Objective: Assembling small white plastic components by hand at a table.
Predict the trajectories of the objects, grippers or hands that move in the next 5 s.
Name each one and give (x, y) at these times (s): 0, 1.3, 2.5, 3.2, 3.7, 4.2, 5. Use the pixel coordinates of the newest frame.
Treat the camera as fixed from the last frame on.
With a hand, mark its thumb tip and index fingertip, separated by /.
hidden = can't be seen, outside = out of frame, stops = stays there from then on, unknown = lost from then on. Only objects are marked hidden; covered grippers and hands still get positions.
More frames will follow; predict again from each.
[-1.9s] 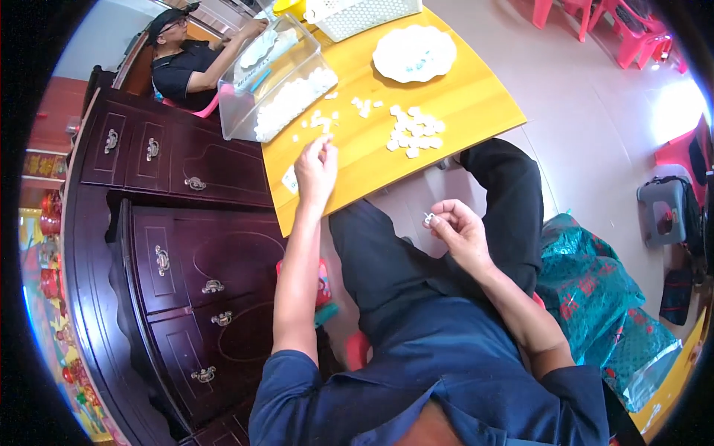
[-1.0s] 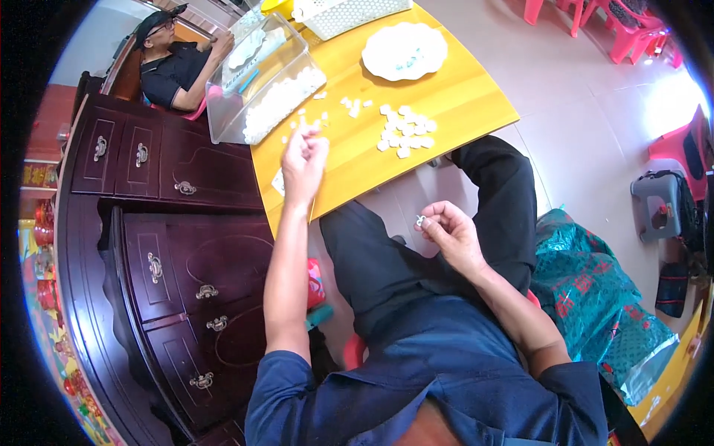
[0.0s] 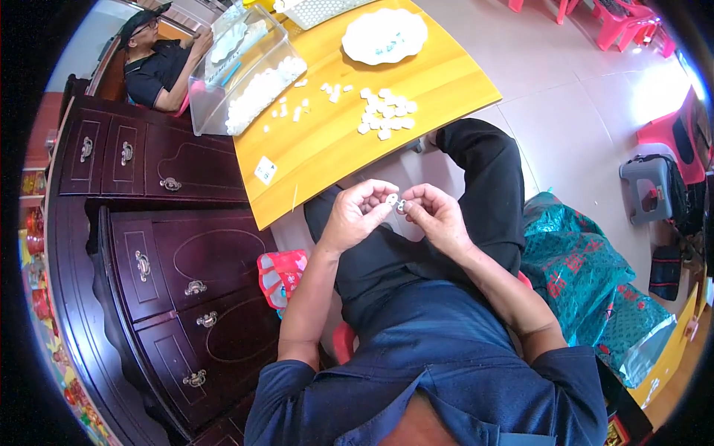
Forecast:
small white plastic housing: (402, 206) (404, 207) (405, 202) (409, 203) (404, 190) (401, 196) (394, 199)
left hand: (390, 204)/(394, 192) (396, 204)/(399, 192) (404, 201)/(407, 191) (412, 206)/(412, 188) (410, 200)/(403, 182) (405, 202)/(401, 187) (398, 205)/(392, 192)
right hand: (407, 204)/(403, 200) (408, 204)/(405, 201) (410, 198)/(405, 198) (417, 196)/(413, 199) (419, 185)/(409, 191) (413, 188)/(405, 195) (405, 191)/(400, 195)

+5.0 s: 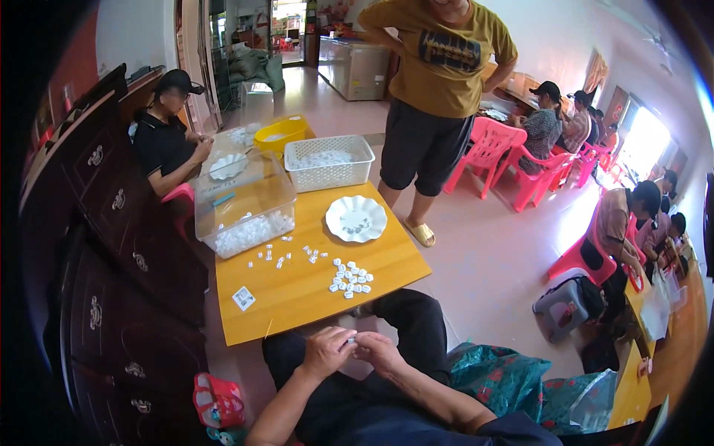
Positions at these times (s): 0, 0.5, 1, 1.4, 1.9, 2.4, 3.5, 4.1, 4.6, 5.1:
small white plastic housing: (351, 340) (353, 341) (347, 348) (351, 351) (356, 357) (354, 355) stops
clear plastic bin: (245, 206) (245, 206) (245, 206) (245, 206) (246, 204) (237, 192) (238, 192) (238, 195) (238, 197) (231, 201)
left hand: (356, 344)/(353, 333) (354, 343)/(351, 334) (262, 245)/(261, 242) (250, 215)/(247, 214) (207, 227)/(203, 230) (188, 196)/(188, 194) (194, 184)/(189, 183) (193, 186)/(188, 187) (189, 193)/(185, 193) (179, 202)/(178, 201)
right hand: (359, 336)/(354, 339) (360, 336)/(355, 339) (353, 344)/(349, 348) (356, 349)/(351, 353) (361, 353)/(356, 358) stops

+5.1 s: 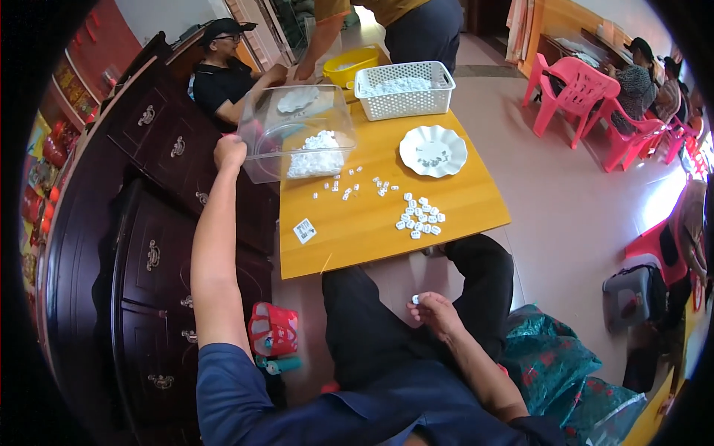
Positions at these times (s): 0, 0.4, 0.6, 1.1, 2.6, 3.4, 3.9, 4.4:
small white plastic housing: (415, 299) (426, 299) (424, 299) (418, 293) (426, 261) hidden hidden hidden
bunch of assembled white square pieces: (421, 216) (421, 216) (421, 216) (421, 216) (425, 219) (428, 218) (428, 264) hidden
left hand: (238, 142)/(238, 140) (240, 173)/(239, 164) (244, 177)/(242, 167) (251, 161)/(253, 163) (426, 242)/(418, 215) (427, 266)/(432, 251) (443, 238)/(444, 212) (442, 263)/(448, 244)
right hand: (421, 297)/(416, 301) (429, 297)/(424, 300) (426, 297)/(423, 299) (421, 291)/(417, 294) (430, 253)/(427, 253) (433, 245)/(422, 242) (432, 249)/(420, 245) (442, 241)/(430, 239)

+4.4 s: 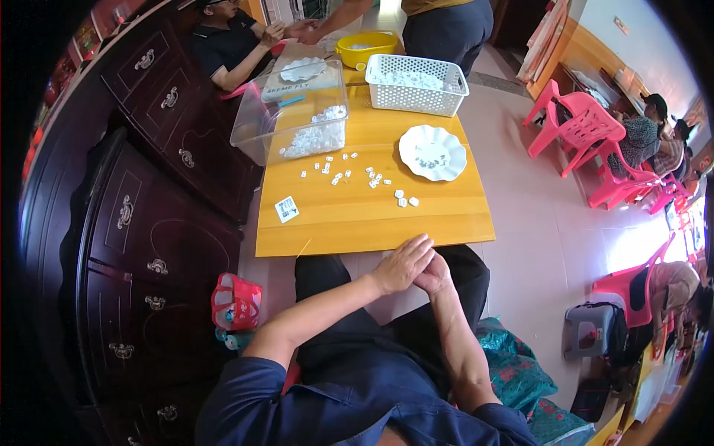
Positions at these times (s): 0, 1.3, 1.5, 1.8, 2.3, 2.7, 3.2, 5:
bunch of assembled white square pieces: hidden (423, 261) (425, 252) (428, 238) (432, 213) (461, 71) hidden hidden
bunch of tiny white inserts: (347, 173) (347, 173) (347, 173) (347, 173) (347, 173) (347, 173) (347, 173) (390, 195)
left hand: (421, 265)/(430, 247) (426, 261)/(430, 234) (424, 279)/(435, 259) (423, 290)/(436, 268) (351, 218)/(348, 197) (353, 227)/(351, 207) (344, 202)/(343, 180) (378, 192)/(384, 171)
right hand: (423, 242)/(413, 238) (424, 245)/(413, 241) (429, 253)/(417, 248) (428, 263)/(416, 258) (438, 196)/(433, 190) (462, 65)/(449, 60) (415, 124)/(414, 120) (404, 201)/(400, 183)

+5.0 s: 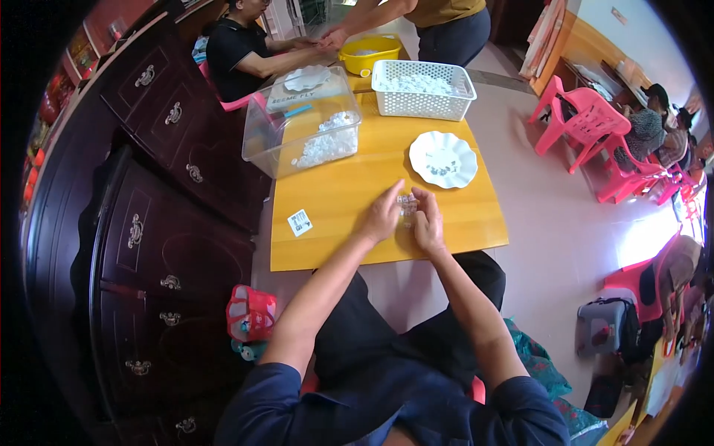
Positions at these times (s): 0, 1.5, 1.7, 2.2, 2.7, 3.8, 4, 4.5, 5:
bunch of tiny white inserts: (407, 205) (411, 246) (420, 260) (419, 269) (466, 232) hidden hidden hidden hidden
left hand: (394, 201)/(399, 180) (409, 227)/(422, 217) (421, 246)/(436, 241) (420, 244)/(433, 239) (387, 222)/(399, 219) (307, 140)/(303, 124) (305, 152)/(303, 149) (312, 132)/(309, 137) (359, 153)/(340, 147)
right hand: (421, 211)/(416, 192) (416, 249)/(393, 252) (417, 250)/(400, 250) (416, 255)/(404, 252) (473, 214)/(470, 213) (369, 122)/(379, 123) (352, 122)/(355, 129) (360, 157)/(360, 146) (358, 155)/(361, 145)

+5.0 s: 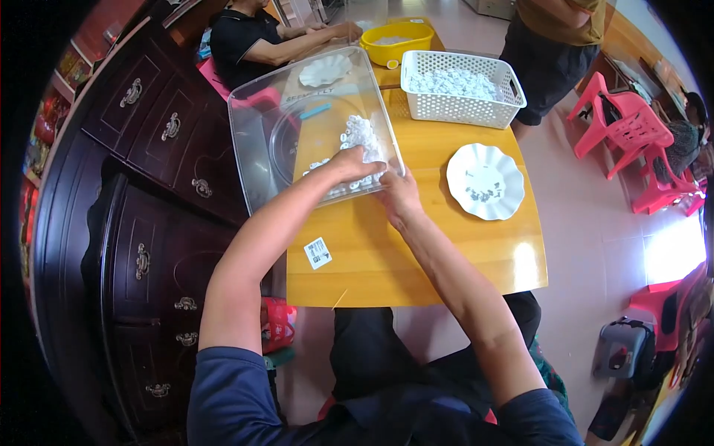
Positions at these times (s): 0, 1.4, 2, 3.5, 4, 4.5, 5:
clear plastic bin: (315, 134) (312, 134) (322, 147) stops
handful of white plastic housings: (360, 162) (342, 135) (412, 222) (603, 140) (624, 173) (624, 173) hidden
small bunch of white plastic housings: hidden hidden hidden (397, 275) (393, 289) (400, 293) (414, 305)
left hand: (380, 166)/(358, 156) (361, 108)/(363, 117) (414, 193)/(405, 194) (413, 258)/(418, 270) (417, 272)/(421, 285) (426, 275)/(431, 287) (435, 281)/(442, 291)
right hand: (378, 174)/(382, 158) (394, 135)/(384, 147) (411, 188)/(400, 177) (569, 106)/(560, 88) (610, 83)/(599, 77) (622, 89)/(610, 80) (518, 289)/(502, 280)

